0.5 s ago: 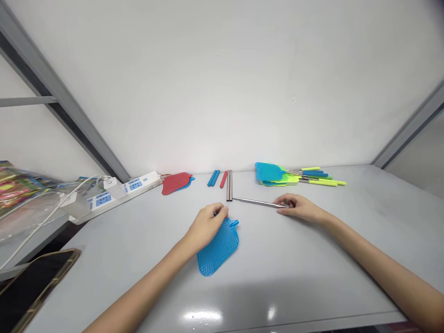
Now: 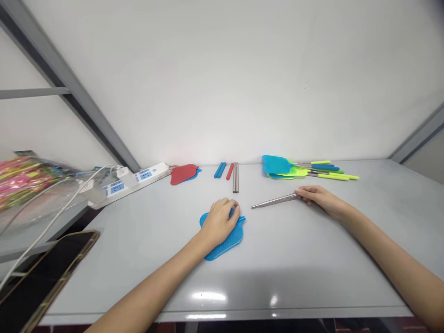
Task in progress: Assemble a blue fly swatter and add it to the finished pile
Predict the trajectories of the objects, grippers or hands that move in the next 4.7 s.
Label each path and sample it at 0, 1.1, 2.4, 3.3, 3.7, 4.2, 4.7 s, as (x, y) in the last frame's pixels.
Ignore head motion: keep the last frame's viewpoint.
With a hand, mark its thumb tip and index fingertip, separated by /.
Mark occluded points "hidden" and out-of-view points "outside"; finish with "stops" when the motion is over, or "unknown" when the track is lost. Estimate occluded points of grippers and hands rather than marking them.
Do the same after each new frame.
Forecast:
blue fly swatter head: (223, 236) (219, 235) (240, 215) (242, 216) stops
silver metal rod: (277, 201) (274, 201) (286, 192) (285, 197) stops
left hand: (238, 210)/(240, 213) (130, 220)/(114, 215) (254, 231)/(246, 200) (257, 233)/(250, 201) stops
right hand: (294, 192)/(295, 201) (294, 193)/(297, 202) (308, 182)/(305, 187) stops

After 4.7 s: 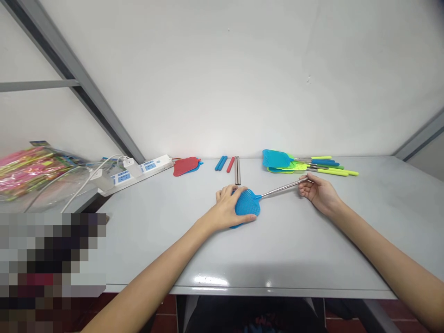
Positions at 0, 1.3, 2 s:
blue fly swatter head: (243, 205) (225, 219) (233, 213)
silver metal rod: (285, 188) (270, 194) (280, 184)
left hand: (255, 219)/(250, 191) (254, 215)/(251, 191) (231, 187)/(227, 181)
right hand: (307, 175)/(302, 179) (293, 182)/(289, 185) (301, 178)/(303, 183)

